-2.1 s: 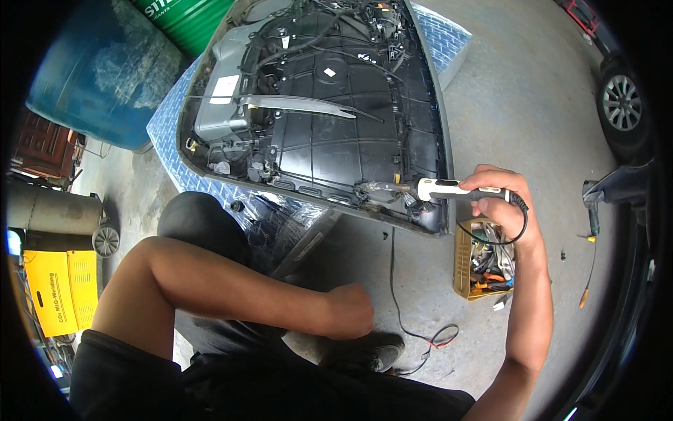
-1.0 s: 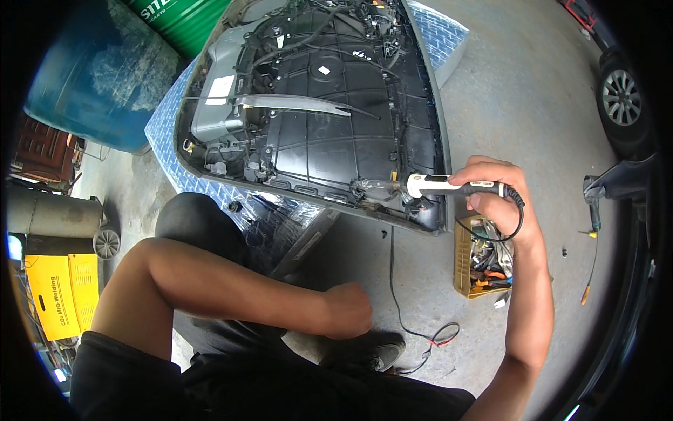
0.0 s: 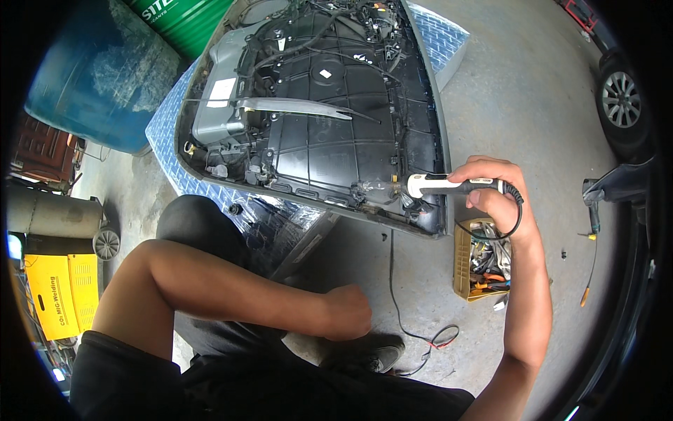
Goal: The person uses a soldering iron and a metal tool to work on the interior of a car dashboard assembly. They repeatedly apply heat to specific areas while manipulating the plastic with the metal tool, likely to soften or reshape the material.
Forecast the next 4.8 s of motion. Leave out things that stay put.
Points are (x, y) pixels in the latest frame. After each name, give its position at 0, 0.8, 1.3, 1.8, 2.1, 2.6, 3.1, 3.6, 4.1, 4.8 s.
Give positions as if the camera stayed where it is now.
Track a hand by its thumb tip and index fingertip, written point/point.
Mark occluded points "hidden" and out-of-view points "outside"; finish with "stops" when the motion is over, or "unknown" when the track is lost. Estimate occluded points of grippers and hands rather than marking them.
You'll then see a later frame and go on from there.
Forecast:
white and gray soldering iron: (429, 185) (430, 185) (435, 179) (436, 179) (435, 178) (441, 178) (446, 166) (492, 124) (502, 130) (461, 129)
left hand: (348, 326)/(345, 323) (348, 326)/(345, 323) (347, 326)/(344, 323) (346, 325)/(344, 322) (346, 325)/(344, 321) (348, 325)/(345, 322) (349, 332)/(347, 328) (308, 286)/(309, 281) (299, 212)/(308, 200) (296, 213)/(295, 208)
right hand: (480, 201)/(457, 180) (479, 205)/(457, 184) (485, 189)/(464, 171) (482, 177)/(462, 168) (482, 174)/(461, 167) (486, 170)/(466, 167) (495, 161)/(474, 154) (554, 128)/(534, 123) (559, 108)/(539, 109) (493, 93)/(479, 102)

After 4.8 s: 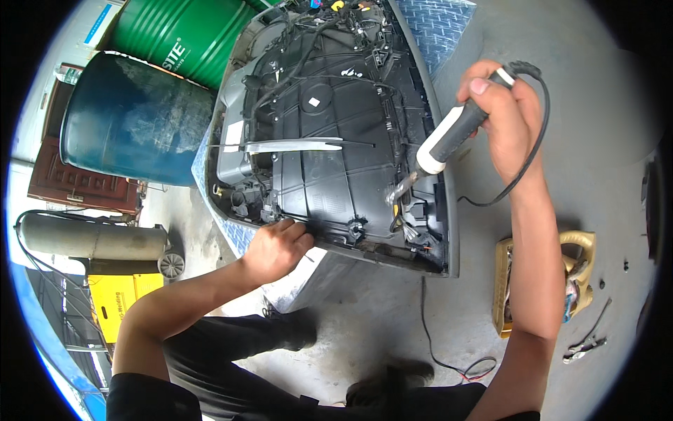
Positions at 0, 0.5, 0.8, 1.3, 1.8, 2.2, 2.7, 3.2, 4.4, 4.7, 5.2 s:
white and gray soldering iron: (442, 144) (466, 136) (502, 148) (470, 149) (463, 152) (474, 129) (492, 197) (478, 222) (434, 186) (420, 196) (414, 195)
thin black plastic welding rod: (291, 141) (296, 137) (283, 110) (296, 189) (300, 206) (298, 208) (300, 192) (299, 200) (273, 187) (280, 175) (284, 171)
left hand: (303, 248)/(301, 245) (296, 140)/(297, 132) (278, 124)/(284, 116) (289, 204)/(292, 203) (300, 217)/(295, 221) (300, 209)/(293, 214) (300, 193)/(290, 202) (309, 199)/(293, 202) (294, 201)/(278, 199) (297, 183)/(279, 184) (299, 175)/(280, 179)
right hand: (475, 78)/(463, 97) (538, 108)/(516, 112) (568, 104)/(544, 114) (543, 100)/(518, 108) (532, 87)/(508, 107) (555, 78)/(525, 91) (558, 116)/(541, 145) (526, 131)/(511, 164) (494, 147)/(478, 157) (470, 162)/(461, 166) (468, 156)/(455, 168)

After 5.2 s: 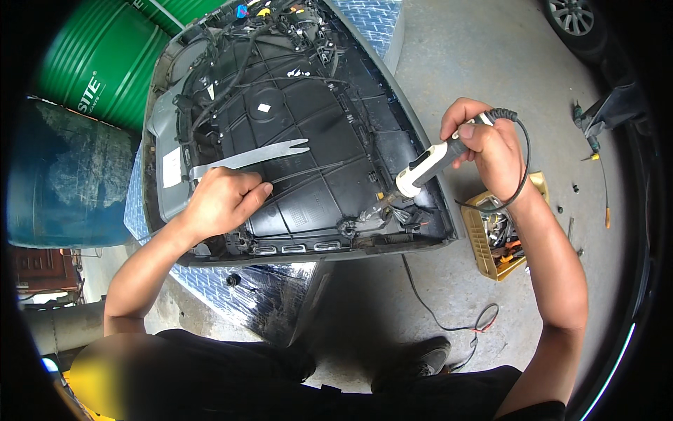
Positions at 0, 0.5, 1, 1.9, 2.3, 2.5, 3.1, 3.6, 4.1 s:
white and gray soldering iron: (419, 174) (424, 167) (425, 162) (416, 152) (418, 156) (417, 157) (418, 153) (413, 165) (412, 171)
thin black plastic welding rod: (240, 193) (243, 191) (257, 192) stops
left hand: (268, 189)/(245, 200) (275, 179)/(259, 196) (290, 178)/(275, 196) (292, 180)/(280, 196) (294, 179)/(277, 195) stops
right hand: (465, 127)/(450, 140) (476, 123)/(456, 132) (471, 99)/(454, 116) (448, 83)/(438, 105) (450, 85)/(440, 108) (451, 87)/(441, 110) (460, 89)/(446, 109) (455, 104)/(444, 119) (461, 117)/(446, 125)

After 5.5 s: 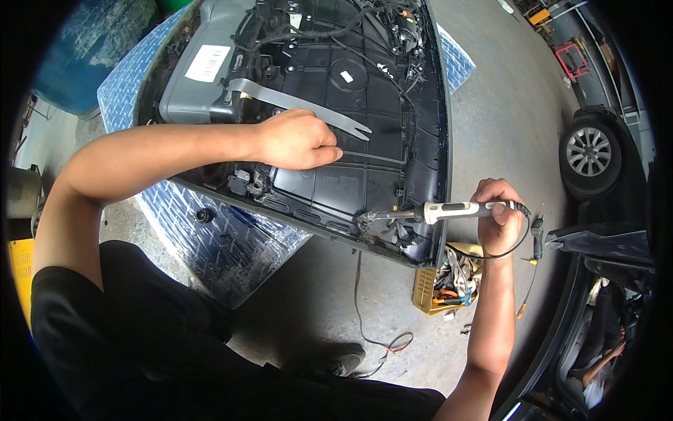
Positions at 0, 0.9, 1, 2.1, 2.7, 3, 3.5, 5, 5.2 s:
white and gray soldering iron: (440, 213) (465, 198) (465, 194) (533, 168) (513, 157) (511, 157) (514, 162) (469, 182) (468, 185)
thin black plastic welding rod: (297, 145) (285, 142) (279, 144) (264, 218) (268, 231) (265, 230) (264, 226) (282, 214) (284, 213)
left hand: (338, 155)/(309, 156) (326, 150)/(297, 155) (318, 152)/(293, 157) (299, 223)/(283, 224) (293, 242)/(297, 231) (291, 239)/(292, 229) (291, 235)/(289, 229) (279, 227)/(275, 226) (282, 227)/(277, 231)
right hand: (498, 207)/(481, 200) (523, 189)/(505, 187) (523, 186)/(505, 183) (571, 190)/(557, 185) (559, 172)/(544, 166) (557, 171)/(542, 166) (560, 175)/(544, 171) (512, 155)/(495, 159) (510, 157)/(493, 160)

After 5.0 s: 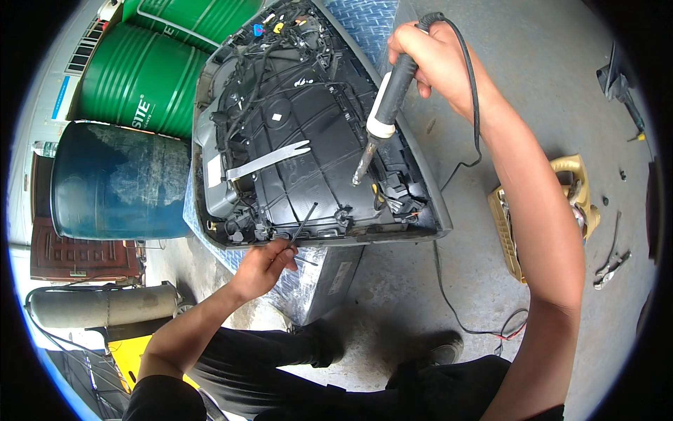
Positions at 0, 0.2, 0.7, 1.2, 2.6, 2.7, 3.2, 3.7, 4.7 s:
white and gray soldering iron: (385, 114) (386, 118) (385, 132) (376, 147) (377, 141) (377, 141) (379, 114) (352, 84) (424, 28)
thin black plastic welding rod: (292, 241) (292, 240) (293, 236) (293, 237) (295, 238) (294, 238) (282, 254) (255, 237) (274, 223)
left hand: (290, 252)/(294, 252) (291, 251)/(297, 255) (292, 246)/(300, 251) (293, 246)/(300, 251) (295, 248)/(302, 253) (295, 248)/(302, 253) (292, 258)/(295, 255) (277, 237)/(283, 236) (331, 237)/(316, 222)
right hand: (391, 38)/(397, 61) (392, 44)/(396, 65) (393, 63)/(395, 82) (377, 83)/(382, 101) (383, 72)/(388, 94) (383, 72)/(387, 93) (400, 48)/(398, 69) (412, 27)/(394, 47) outside/(469, 4)

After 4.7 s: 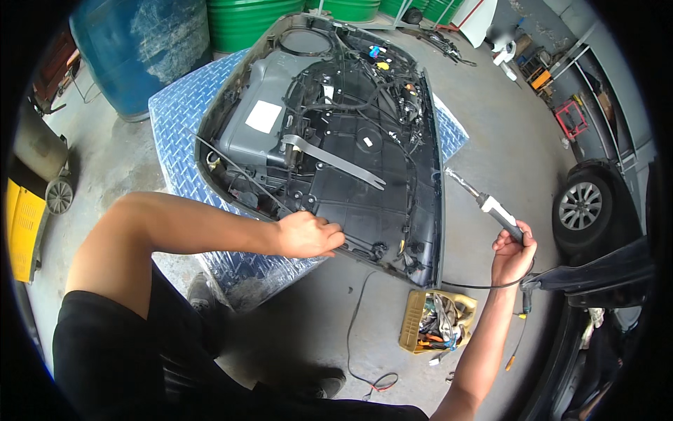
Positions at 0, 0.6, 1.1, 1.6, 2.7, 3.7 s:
white and gray soldering iron: (492, 207) (487, 225) (456, 231) (457, 232) (492, 204) (498, 213)
thin black plastic welding rod: (284, 207) (305, 164) (282, 176) (283, 178) (302, 162) (306, 166)
left hand: (330, 255)/(330, 238) (348, 194)/(351, 189) (347, 228)/(348, 224) (349, 229)/(350, 224) (363, 234)/(370, 236) (368, 242)/(386, 243)
right hand: (528, 232)/(517, 221) (532, 232)/(520, 229) (503, 218)/(489, 223) (503, 218)/(489, 223) (535, 222)/(519, 217) (540, 231)/(524, 225)

